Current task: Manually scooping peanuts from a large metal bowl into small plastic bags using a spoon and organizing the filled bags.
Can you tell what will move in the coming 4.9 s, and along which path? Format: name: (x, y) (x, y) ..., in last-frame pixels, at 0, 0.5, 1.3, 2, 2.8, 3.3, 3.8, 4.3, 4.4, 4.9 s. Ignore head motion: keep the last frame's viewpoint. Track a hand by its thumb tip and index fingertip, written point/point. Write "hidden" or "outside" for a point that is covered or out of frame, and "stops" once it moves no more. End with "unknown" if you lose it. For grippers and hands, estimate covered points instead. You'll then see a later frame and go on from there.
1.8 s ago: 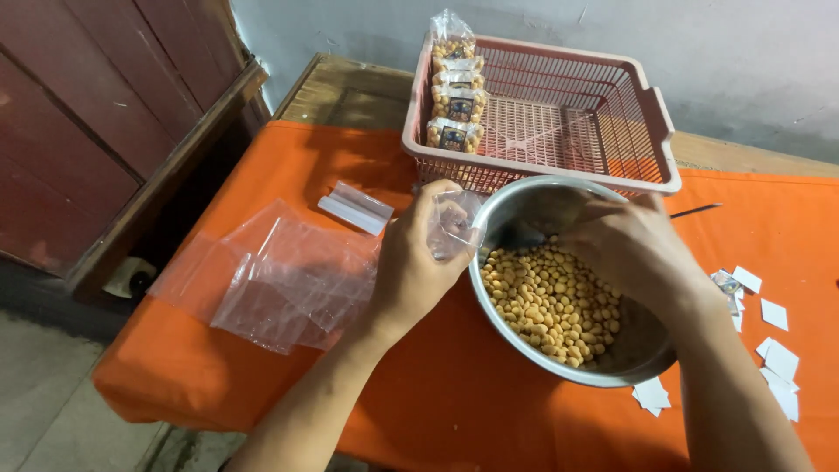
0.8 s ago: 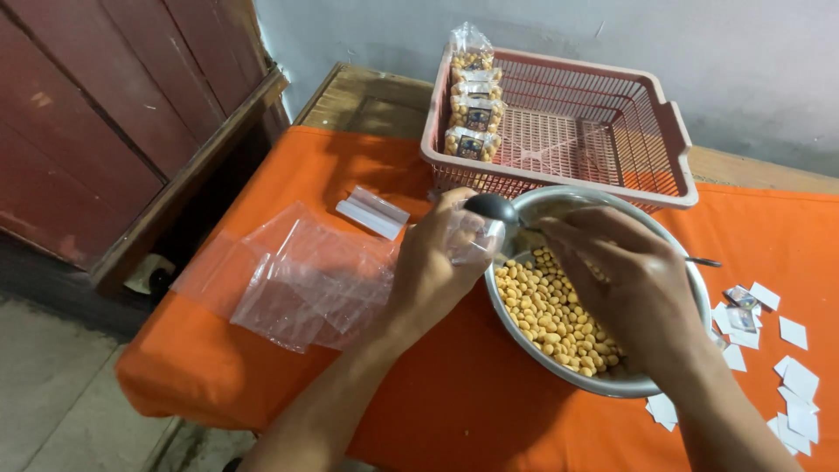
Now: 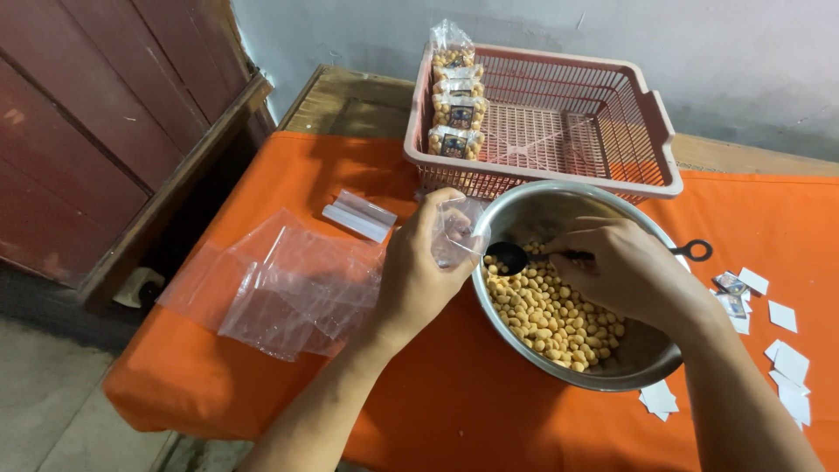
black plastic spoon: (520, 258) (538, 213) (524, 261) (542, 259) (540, 265) (522, 274) (496, 220) (534, 259) (522, 267) (535, 250)
right hand: (555, 262)/(551, 261) (583, 231)/(571, 223) (553, 264)/(552, 263) (582, 267)/(579, 268) (570, 261)/(580, 276) (554, 271)/(554, 280) (541, 244)/(522, 222) (570, 260)/(551, 260) (559, 268)/(538, 266) (571, 259)/(568, 257)

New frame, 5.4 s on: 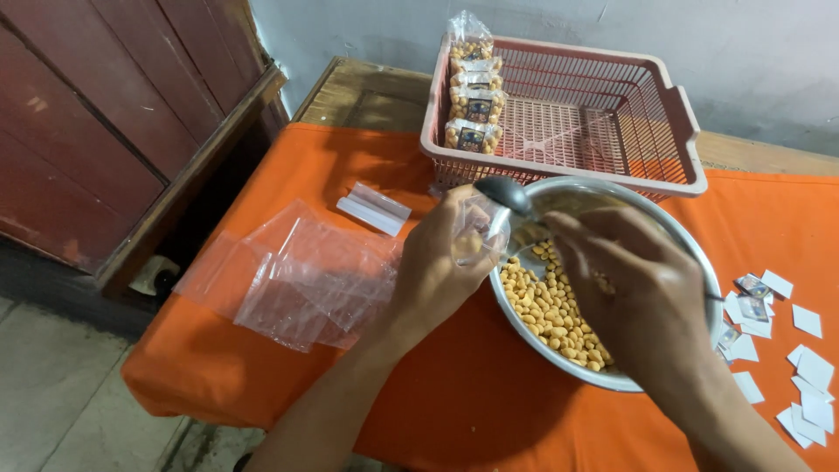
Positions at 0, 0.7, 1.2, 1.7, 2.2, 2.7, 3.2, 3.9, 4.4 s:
black plastic spoon: (518, 202) (552, 264) (549, 263) (497, 210) (553, 241) (532, 261) (552, 229) (514, 203) (536, 269)
small open clear plastic bag: (477, 232) (460, 217) (464, 219) (464, 232) (467, 224) (470, 224) (467, 222) (469, 227) (472, 229)
left hand: (501, 246)/(480, 191) (485, 224)/(464, 184) (486, 228)/(470, 187) (497, 232)/(475, 186) (493, 234)/(473, 191) stops
right hand: (559, 237)/(549, 220) (578, 265)/(583, 272) (580, 263)/(566, 259) (536, 237)/(525, 213) (581, 250)/(574, 249) (559, 264)/(559, 272) (589, 232)/(587, 240) (547, 224)/(540, 221) (555, 272)/(567, 277)

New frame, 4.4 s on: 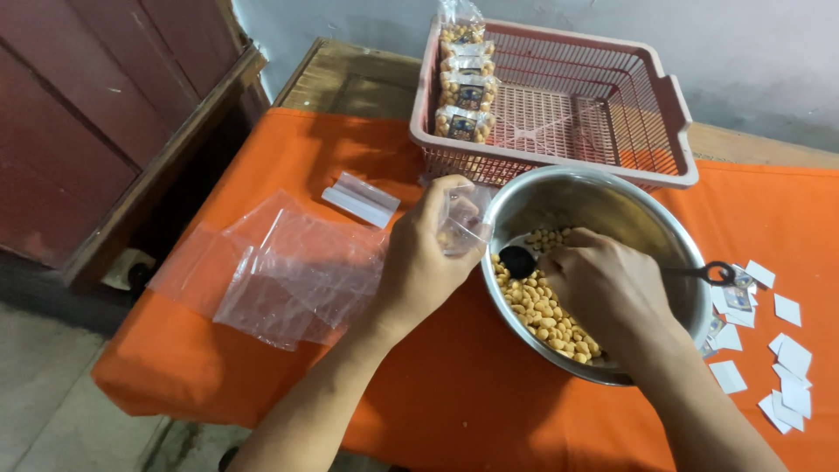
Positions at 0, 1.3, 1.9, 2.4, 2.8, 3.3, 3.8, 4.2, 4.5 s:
black plastic spoon: (527, 262) (495, 207) (547, 245) (529, 256) (544, 206) (542, 207) (533, 253) (528, 253) (543, 230)
right hand: (546, 265)/(558, 270) (534, 233)/(521, 208) (570, 251)/(579, 257) (552, 247)/(566, 270) (574, 216)/(570, 217) (568, 224)/(566, 217) (553, 263)/(548, 269) (555, 243)/(576, 278) (582, 224)/(593, 262)

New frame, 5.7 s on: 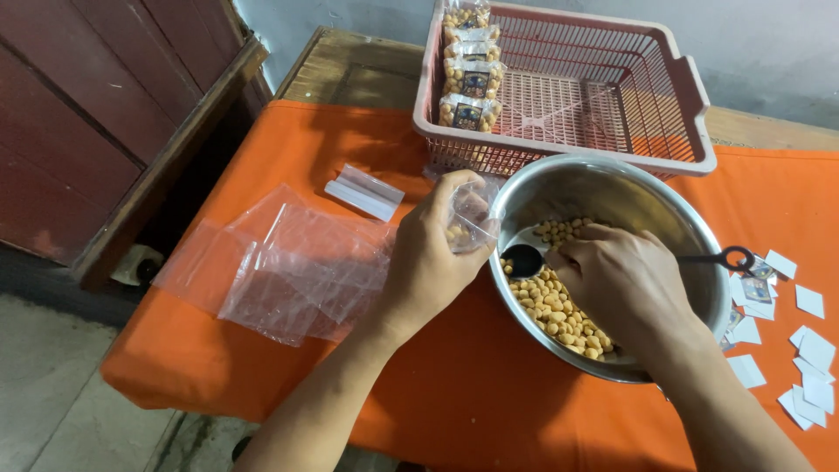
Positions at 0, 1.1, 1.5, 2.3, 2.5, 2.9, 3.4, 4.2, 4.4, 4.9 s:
black plastic spoon: (535, 261) (548, 203) (537, 259) (532, 190) (534, 187) (545, 258) (549, 239) (554, 251) (540, 268) (551, 237)
right hand: (555, 249)/(578, 281) (579, 206)/(581, 213) (559, 259)/(573, 269) (571, 213)/(557, 192) (564, 208)/(559, 195) (563, 250)/(577, 281) (577, 224)/(593, 254) (569, 242)/(591, 264) (559, 255)/(588, 287) (592, 213)/(597, 250)

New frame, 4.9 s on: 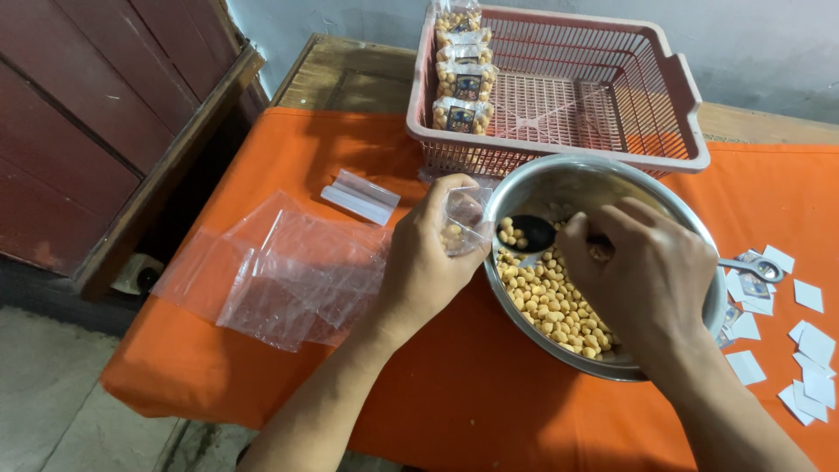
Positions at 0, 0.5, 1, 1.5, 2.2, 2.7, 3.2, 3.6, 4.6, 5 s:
black plastic spoon: (544, 236) (550, 245) (556, 228) (558, 240) (497, 210) (529, 255) (547, 224) (503, 192) (545, 210) (540, 257)
small open clear plastic bag: (465, 222) (466, 221) (466, 221) (466, 221) (466, 228) (468, 222) (468, 223) (466, 223) (438, 231) (438, 233)
left hand: (490, 230)/(474, 190) (490, 229)/(475, 190) (489, 231)/(474, 190) (489, 232)/(474, 191) (496, 228)/(474, 189) (492, 231)/(477, 190) (491, 229)/(479, 192) (496, 229)/(471, 183) (411, 249)/(428, 205) (455, 262)/(427, 205)
right hand: (583, 211)/(590, 248) (583, 226)/(599, 255) (592, 208)/(596, 227) (591, 223)/(608, 249) (540, 223)/(534, 203) (560, 260)/(581, 287) (583, 222)/(607, 265) (542, 215)/(530, 201) (578, 206)/(589, 230) (565, 247)/(575, 256)

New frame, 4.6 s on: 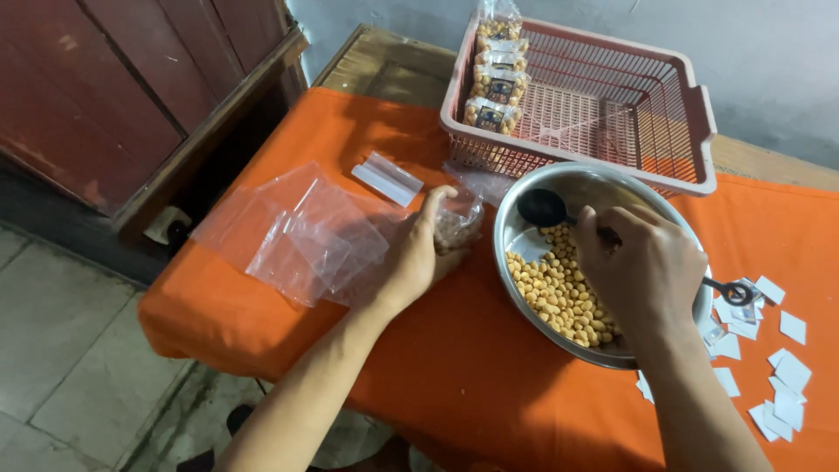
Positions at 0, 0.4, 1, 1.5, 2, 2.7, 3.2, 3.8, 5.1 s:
black plastic spoon: (557, 212) (546, 256) (560, 232) (570, 226) (537, 198) (551, 189) (572, 244) (545, 236) (550, 235)
small open clear plastic bag: (456, 220) (455, 222) (462, 225) (466, 227) (466, 234) (477, 212) (471, 223) stops
left hand: (429, 234)/(450, 196) (468, 251)/(450, 195) (444, 245)/(457, 198) (462, 246)/(463, 203) (447, 240)/(463, 209) (479, 231)/(490, 194) (457, 230)/(483, 191) (437, 227)/(475, 191) (466, 240)/(476, 198)
right hand: (587, 211)/(594, 235) (570, 249)/(578, 259) (586, 222)/(600, 244) (593, 209)/(607, 245) (561, 213)/(561, 198) (584, 223)/(575, 194) (601, 284)/(589, 243) (564, 247)/(560, 241) (579, 240)/(566, 228)

